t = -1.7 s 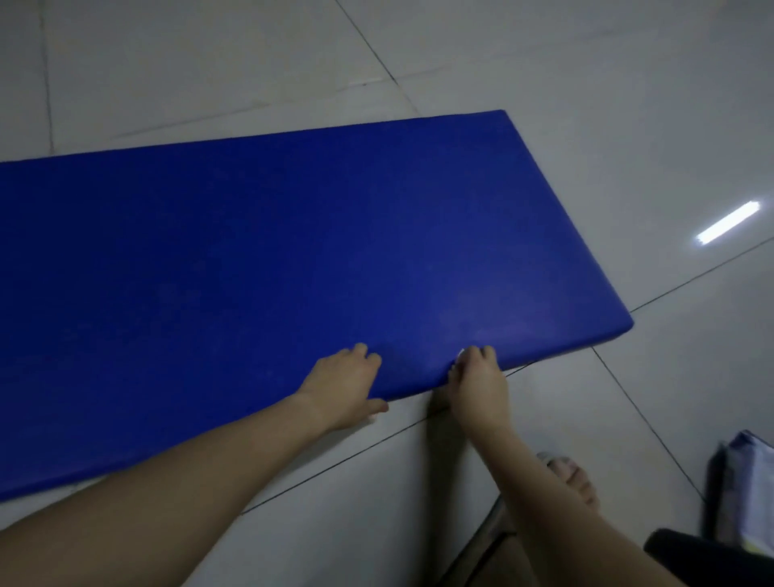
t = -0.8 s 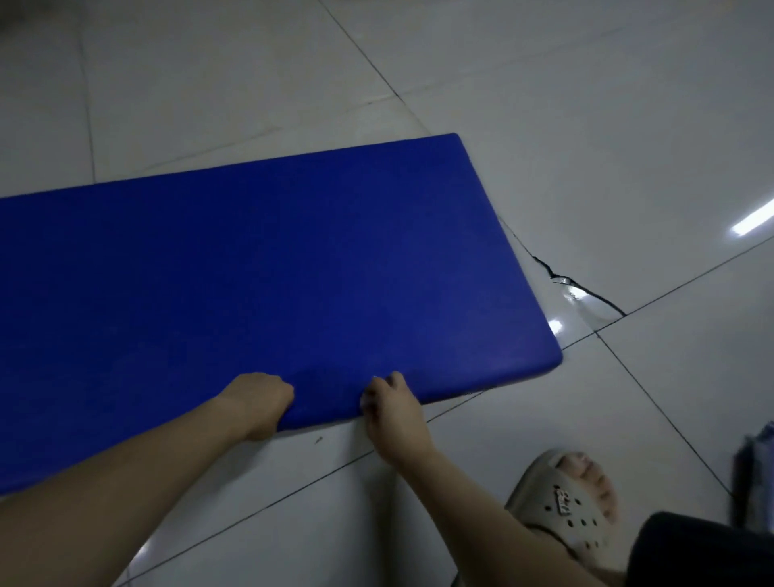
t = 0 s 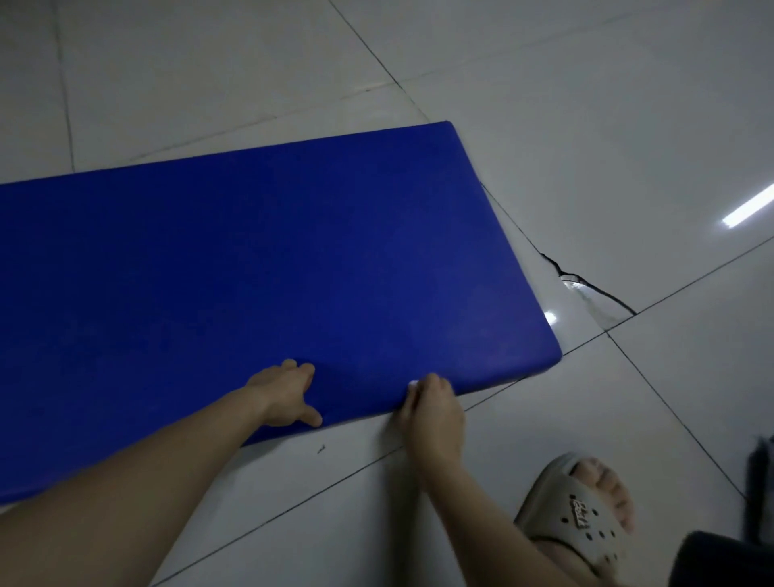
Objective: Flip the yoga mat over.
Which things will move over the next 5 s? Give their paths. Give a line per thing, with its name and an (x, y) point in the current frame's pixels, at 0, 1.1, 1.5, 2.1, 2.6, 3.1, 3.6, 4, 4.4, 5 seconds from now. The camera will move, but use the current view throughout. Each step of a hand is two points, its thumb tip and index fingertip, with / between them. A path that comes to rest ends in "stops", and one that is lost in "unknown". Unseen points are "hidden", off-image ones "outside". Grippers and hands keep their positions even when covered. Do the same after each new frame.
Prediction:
white wet wipe: (414, 385) (356, 400) (404, 383) (454, 377) (408, 381) (352, 397) (517, 356) (418, 374) (515, 356) (548, 349)
left hand: (323, 417)/(305, 391) (322, 418)/(305, 390) (325, 417)/(309, 385) (323, 418)/(307, 387) (323, 418)/(307, 387) (322, 422)/(306, 387) (410, 402)/(391, 361) stops
right hand: (416, 380)/(415, 394) (360, 395)/(365, 400) (407, 378)/(406, 391) (460, 374)/(461, 385) (412, 384)/(415, 391) (353, 397)/(358, 407) (522, 349)/(523, 358) (420, 381)/(423, 380) (519, 354)/(515, 362) (559, 348)/(554, 353)

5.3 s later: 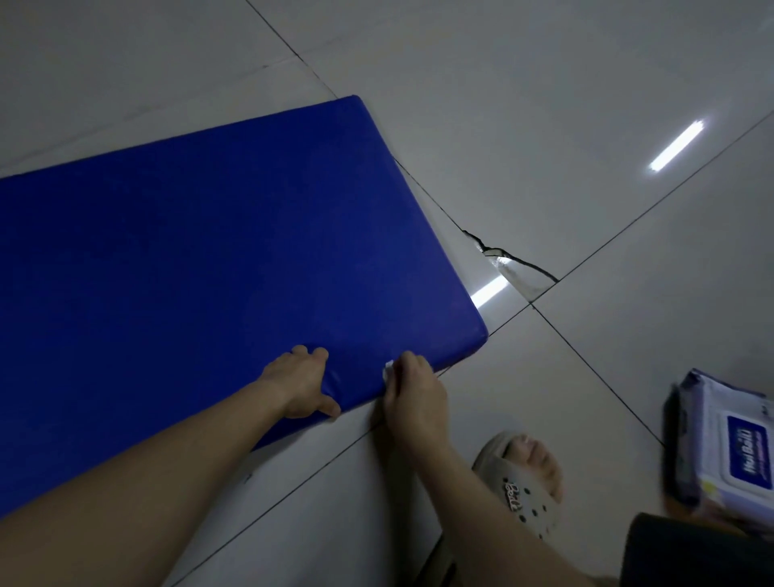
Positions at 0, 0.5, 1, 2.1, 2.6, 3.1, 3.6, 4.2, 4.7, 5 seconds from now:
blue yoga mat: (200, 288) (200, 288) (200, 288) (39, 311) hidden hidden hidden hidden hidden hidden
white wet wipe: (389, 369) (451, 348) (470, 334) hidden hidden hidden hidden hidden hidden hidden
left hand: (344, 410)/(323, 361) (344, 411)/(323, 366) (345, 410)/(325, 363) (271, 352)/(271, 318) outside unknown
right hand: (392, 364)/(392, 372) (461, 341)/(455, 348) (480, 326)/(476, 337) (346, 314)/(362, 281) (338, 189)/outside unknown

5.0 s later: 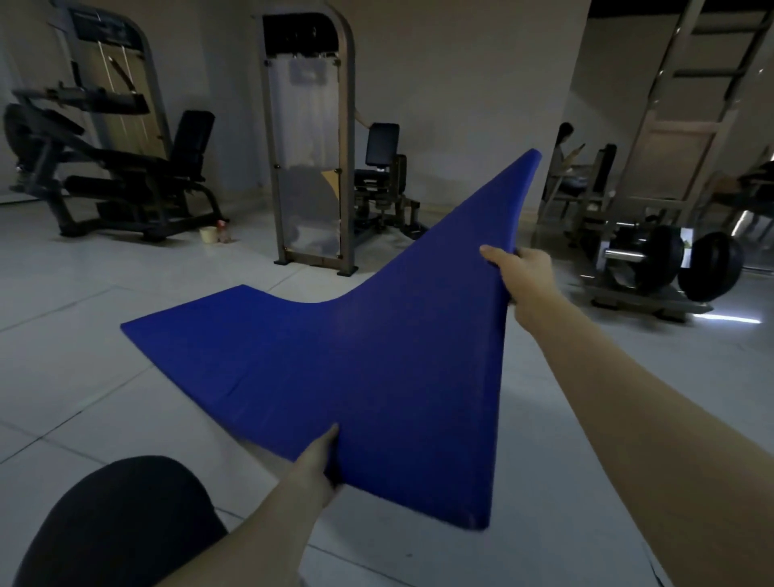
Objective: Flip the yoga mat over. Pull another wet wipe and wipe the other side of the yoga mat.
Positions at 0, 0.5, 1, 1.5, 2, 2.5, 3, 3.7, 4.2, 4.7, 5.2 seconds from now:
blue yoga mat: (339, 369) (327, 362) (314, 342) (266, 400) (275, 395) (286, 412) (328, 369) stops
white wet wipe: hidden hidden hidden hidden hidden hidden (507, 437) outside hidden hidden hidden
left hand: (349, 422)/(341, 436) (363, 356)/(363, 352) (331, 378)/(311, 386) (343, 487)/(330, 488) (314, 474)/(303, 473) (332, 519)/(320, 528) (503, 416)/(499, 415) outside outside outside outside
right hand: (481, 247)/(488, 253) (522, 422)/(534, 429) (483, 397)/(492, 405) (458, 476)/(467, 480) (421, 460)/(426, 465) (431, 525)/(438, 534) (518, 428)/(514, 426) outside unknown

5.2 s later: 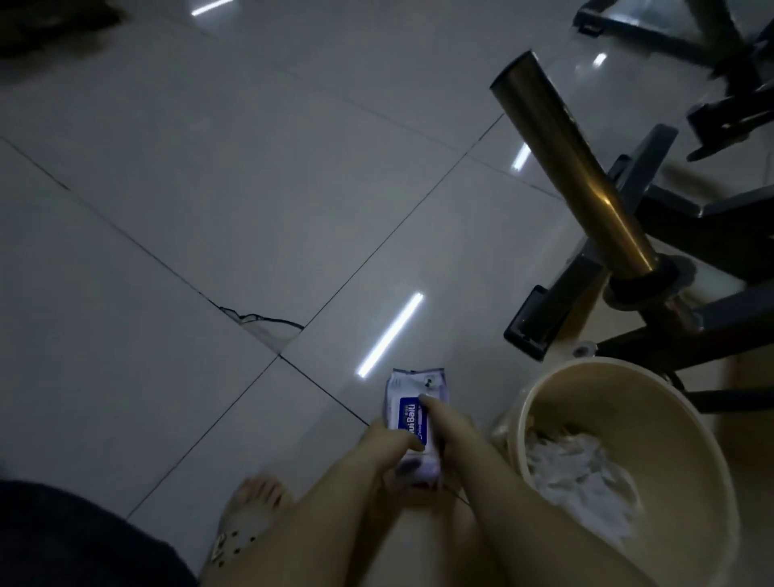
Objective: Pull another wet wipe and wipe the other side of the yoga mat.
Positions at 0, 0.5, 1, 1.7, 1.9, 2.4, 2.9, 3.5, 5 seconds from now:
purple wet wipe pack: (415, 426) (344, 289) hidden hidden hidden hidden hidden hidden hidden
left hand: (428, 453)/(412, 435) (366, 290)/(307, 277) unknown
right hand: (410, 402)/(417, 421) (349, 248)/(335, 264) outside unknown

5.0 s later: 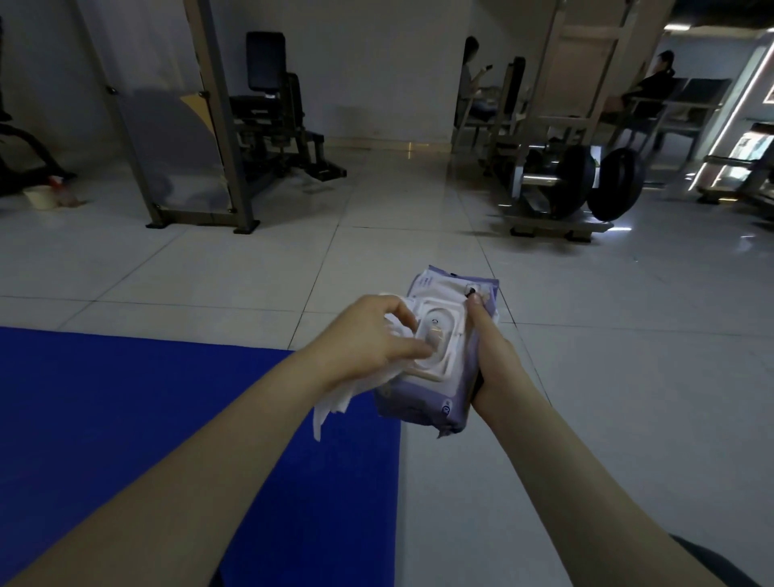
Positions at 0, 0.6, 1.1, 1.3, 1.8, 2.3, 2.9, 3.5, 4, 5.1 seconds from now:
purple wet wipe pack: (440, 351) (459, 347) (470, 348) (466, 351) (680, 286) outside outside outside hidden hidden
white wet wipe: (357, 381) (355, 403) (379, 406) (374, 406) (481, 359) outside outside outside (679, 366) (373, 522)
left hand: (437, 348)/(417, 332) (426, 318)/(385, 306) (451, 350)/(426, 348) (447, 347)/(412, 341) (599, 292)/(533, 291) outside outside outside (605, 341)/(608, 308) (355, 514)/(366, 510)
right hand: (467, 283)/(438, 318) (455, 327)/(464, 319) (482, 293)/(462, 320) (448, 339)/(457, 322) (584, 283)/(597, 257) outside outside outside (751, 375)/(751, 378) (375, 528)/(380, 521)

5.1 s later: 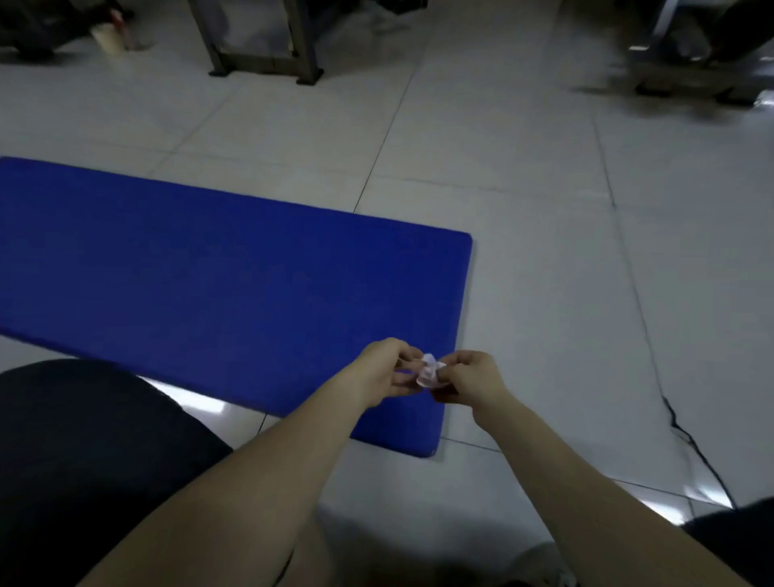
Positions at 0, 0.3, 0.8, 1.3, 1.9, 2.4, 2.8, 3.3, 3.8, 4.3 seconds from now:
blue yoga mat: (212, 290) (232, 290) (245, 286) (269, 285) (271, 279) (325, 307) (338, 311) stops
white wet wipe: (429, 372) (445, 420) (470, 415) (472, 395) (479, 384) (543, 458) (517, 458) (524, 460) (486, 438) (459, 446)
left hand: (413, 362)/(423, 361) (343, 410)/(333, 421) (357, 401)/(349, 407) (375, 385)/(374, 390) (385, 373)/(382, 372) (451, 434)/(449, 457) (412, 434)/(390, 430) (406, 424)/(376, 409) stops
right hand: (432, 377)/(437, 372) (458, 417)/(454, 418) (493, 403)/(483, 409) (467, 386)/(477, 397) (465, 377)/(480, 383) (534, 435)/(540, 451) (511, 446)/(529, 449) (538, 452)/(540, 451) (481, 434)/(483, 435) (468, 436)/(478, 431)

